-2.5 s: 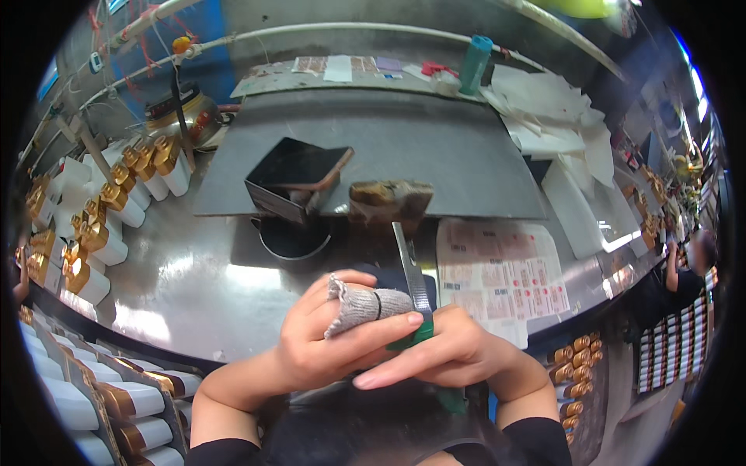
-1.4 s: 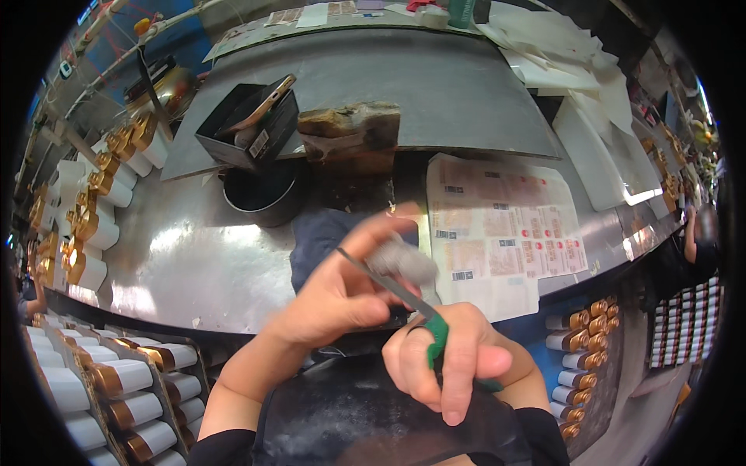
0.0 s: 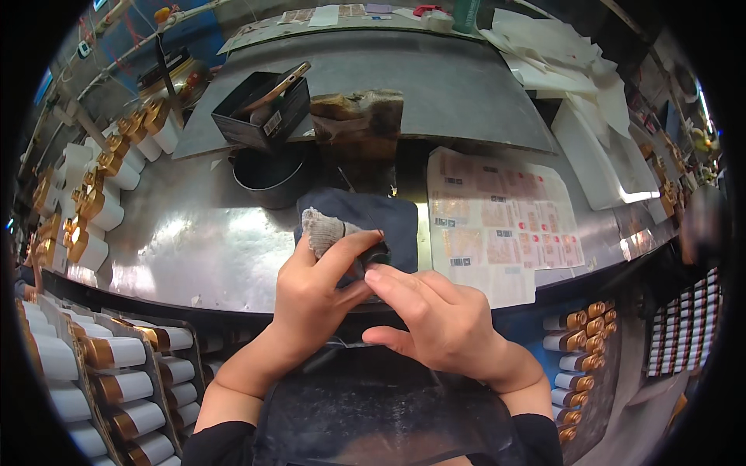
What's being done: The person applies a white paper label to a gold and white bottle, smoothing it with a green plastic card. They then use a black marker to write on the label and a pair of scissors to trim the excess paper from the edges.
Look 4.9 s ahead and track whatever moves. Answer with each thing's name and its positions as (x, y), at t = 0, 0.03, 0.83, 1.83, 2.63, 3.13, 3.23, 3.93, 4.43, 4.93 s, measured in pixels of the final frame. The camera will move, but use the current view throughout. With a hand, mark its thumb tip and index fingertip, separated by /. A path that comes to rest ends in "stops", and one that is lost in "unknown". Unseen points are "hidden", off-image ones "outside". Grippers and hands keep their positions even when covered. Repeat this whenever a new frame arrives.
gold and white bottle: (163, 126) (163, 126) (163, 126) (163, 126) (163, 126) (161, 122) (162, 126) (289, 216) (353, 195) (361, 168)
black box with phone on top: (263, 110) (263, 110) (263, 110) (264, 110) (262, 33) (259, 33) (259, 33) (259, 33) (259, 33) hidden
green plastic card: hidden hidden (440, 356) (352, 117) (446, 131) (473, 200) (475, 209) (448, 269) (431, 303) (530, 275)
thin black notched blade: (375, 254) (376, 254) (378, 241) (294, 44) (464, 49) (506, 99) (505, 105) (426, 206) (431, 196) (542, 208)
left hand: (373, 273)/(373, 235) (374, 274)/(373, 236) (385, 310)/(373, 270) (243, 139)/(232, 111) (254, 46)/(243, 34) (160, 122)/(141, 126) (168, 130)/(152, 137) (234, 208)/(254, 194) (308, 168)/(321, 164) (334, 215)/(279, 146)
right hand: (370, 331)/(372, 274) (370, 332)/(374, 271) (400, 345)/(405, 230) (313, 98)/(285, 72) (435, 97)/(426, 77) (473, 139)/(466, 138) (472, 148)/(464, 146) (364, 296)/(374, 200) (391, 261)/(416, 178) (513, 237)/(510, 230)

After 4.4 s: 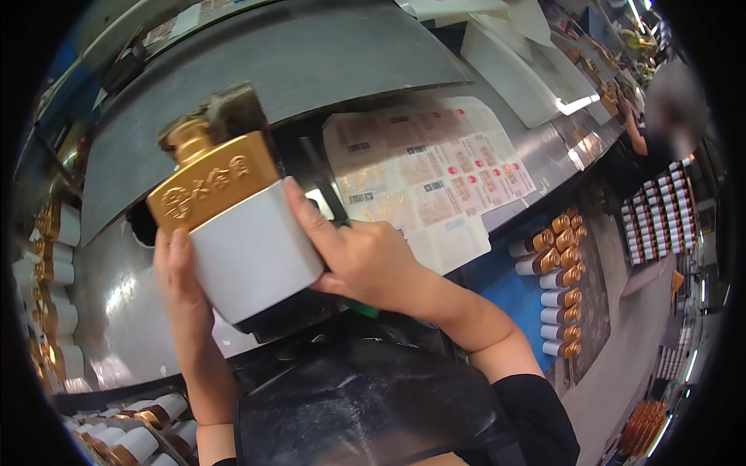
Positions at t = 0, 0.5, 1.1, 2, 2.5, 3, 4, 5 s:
gold and white bottle: (235, 221) (231, 190) (231, 192) (240, 191) (239, 193) (246, 190) stops
green plastic card: (364, 309) (475, 225) (475, 309) (439, 327) (350, 238) (328, 254) (316, 259) (316, 246)
thin black notched blade: (322, 186) (469, 146) (468, 244) (425, 111) (339, 64) (314, 99) (301, 106) (307, 93)
label with barcode and text: (439, 202) (436, 203) (445, 250) (361, 256) (247, 219) (252, 225) (242, 225) (237, 224)
left hand: (176, 218)/(195, 199) (217, 261)/(147, 201) (243, 283)/(149, 218) (262, 282)/(176, 194) (238, 254)/(166, 179) (215, 217)/(160, 166) (200, 211)/(161, 167) (195, 205)/(161, 164)
right hand: (307, 273)/(295, 176) (444, 188)/(438, 180) (456, 279)/(448, 255) (401, 248)/(370, 222) (303, 174)/(292, 118) (275, 207)/(292, 124) (263, 222)/(288, 138) (265, 195)/(286, 126)

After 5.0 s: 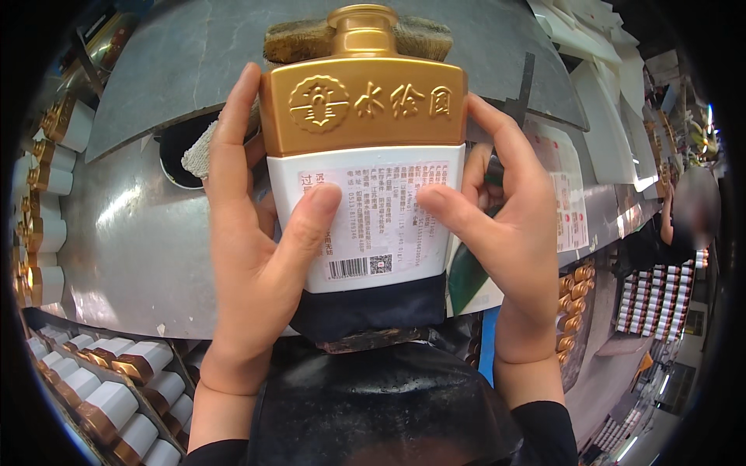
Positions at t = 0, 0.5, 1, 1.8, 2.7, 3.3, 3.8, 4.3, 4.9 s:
gold and white bottle: (365, 167) (364, 165) (365, 165) (366, 164) (349, 169) (352, 168) (349, 175) (346, 166) (366, 163)
green plastic card: (465, 277) (465, 280) (463, 279) (465, 277) (346, 111) (458, 150) (412, 312) (275, 320) (439, 78)
thin black notched blade: (522, 96) (524, 98) (521, 94) (517, 92) (593, 101) (652, 117) (523, 293) (354, 394) hidden
label with barcode and text: (373, 218) (374, 218) (375, 220) (377, 218) (390, 206) stops
left hand: (326, 174)/(258, 80) (325, 190)/(262, 86) (333, 207)/(255, 88) (333, 259)/(307, 167) (338, 282)/(264, 129) (253, 256)/(264, 150) (237, 246)/(262, 158) (207, 229)/(238, 163) (357, 263)/(247, 143)
right hand: (422, 191)/(456, 106) (412, 208)/(456, 104) (409, 218)/(455, 105) (414, 205)/(454, 105) (396, 181)/(361, 147) (484, 196)/(464, 181) (446, 316)/(422, 326) (323, 289)/(294, 298) outside/(378, 2)

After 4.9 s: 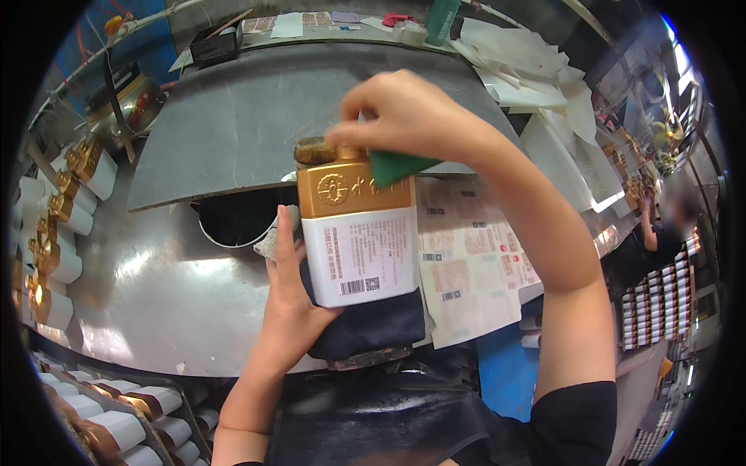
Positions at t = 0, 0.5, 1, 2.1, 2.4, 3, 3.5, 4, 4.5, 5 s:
gold and white bottle: (358, 227) (330, 230) (311, 227) (311, 227) (334, 223) (393, 245) (350, 228) stops
green plastic card: (400, 167) (483, 180) (559, 312) (543, 319) (559, 315) (532, 348) (436, 304) (418, 305) (417, 306) (419, 299)
thin black notched blade: hidden hidden hidden hidden hidden (562, 235) (492, 186) (445, 184) (439, 180) (441, 179)
label with red logo: hidden hidden (545, 261) (547, 276) (563, 268) (491, 281) (357, 257) (352, 257) (354, 258) (358, 257)
left hand: (355, 302)/(281, 212) (342, 295)/(374, 254) (226, 266)/(214, 235) (212, 252)/(210, 219) (303, 288)/(311, 258) (388, 273)/(391, 213) (338, 261)/(290, 196) (330, 230)/(281, 166) (340, 234)/(283, 170) (334, 246)/(289, 179)
right hand: (342, 121)/(360, 117) (446, 108)/(431, 107) (560, 276)/(561, 269) (551, 287)/(549, 294) (570, 278)/(572, 275) (516, 288)/(513, 274) (413, 247)/(436, 225) (378, 247)/(412, 195) (383, 252)/(406, 199) (385, 240)/(407, 199)

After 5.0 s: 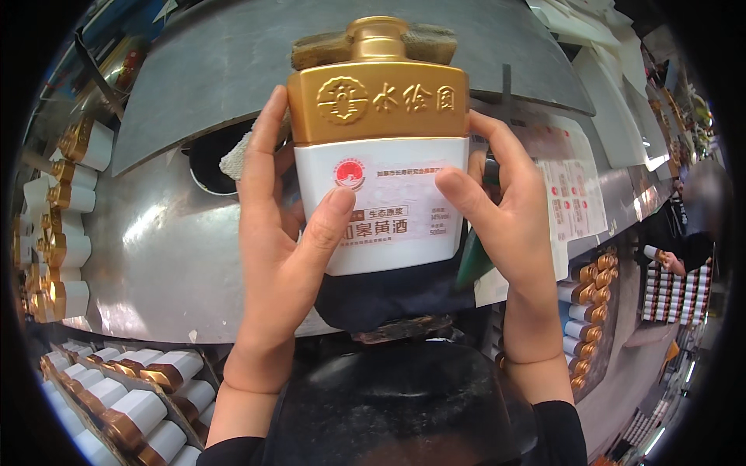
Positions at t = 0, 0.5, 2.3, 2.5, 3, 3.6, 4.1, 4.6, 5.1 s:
gold and white bottle: (380, 161) (381, 160) (382, 167) (396, 178) (387, 193) (388, 195) (392, 188) stops
green plastic card: (472, 261) (466, 256) (480, 354) (468, 344) (469, 337) (421, 399) (415, 408) (413, 408) (410, 403)
thin black notched blade: (505, 99) (513, 101) (567, 230) (507, 210) (505, 207) (438, 287) (436, 287) (435, 282) (436, 275)
left hand: (355, 191)/(286, 100) (338, 179)/(288, 98) (385, 255)/(287, 139) (395, 278)/(295, 169) (368, 297)/(305, 220) (377, 323)/(264, 195) (373, 254)/(422, 230) (378, 256)/(426, 227) (367, 246)/(406, 218)
right hand: (430, 178)/(456, 122) (442, 180)/(462, 122) (466, 291)/(490, 229) (436, 285)/(474, 200) (448, 279)/(465, 221) (408, 341)/(402, 328) (395, 347)/(398, 340) (398, 341)/(403, 338) (400, 336)/(400, 331)

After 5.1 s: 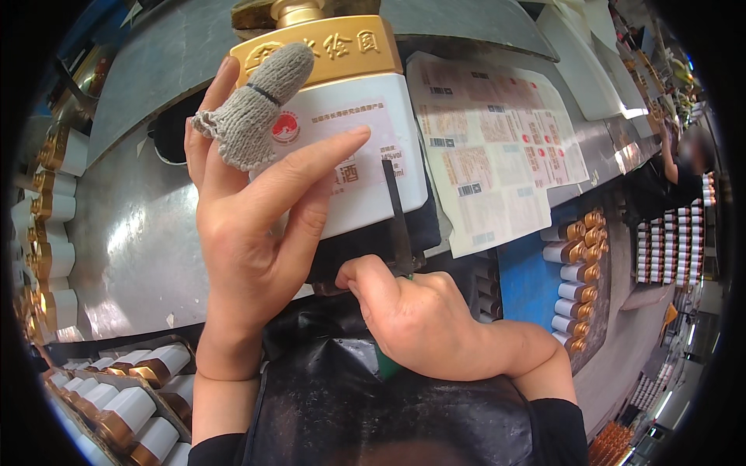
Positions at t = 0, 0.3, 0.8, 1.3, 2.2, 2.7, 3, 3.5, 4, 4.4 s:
green plastic card: (387, 365) (388, 363) (390, 365) (394, 369) (438, 239) (437, 235) (437, 234) (437, 232) (436, 232) (512, 229)
thin black notched blade: (397, 217) (394, 215) (398, 217) (401, 224) (492, 150) (492, 152) (490, 151) (488, 149) (487, 150) (508, 74)
left hand: (306, 178)/(343, 142) (301, 183)/(342, 144) (328, 250)/(371, 210) (312, 240)/(354, 203) (185, 228)/(243, 259) (252, 209)/(255, 178) (258, 206)/(258, 176) (261, 209)/(263, 180) (269, 212)/(264, 180) (281, 178)/(293, 121)
right hand: (367, 289)/(364, 282) (368, 287)/(356, 276) (375, 294)/(378, 295) (375, 307)/(366, 298) (453, 230)/(457, 191) (448, 232)/(462, 198) (446, 230)/(463, 197) (445, 226)/(464, 194) (442, 229)/(460, 195) (486, 147)/(461, 139)

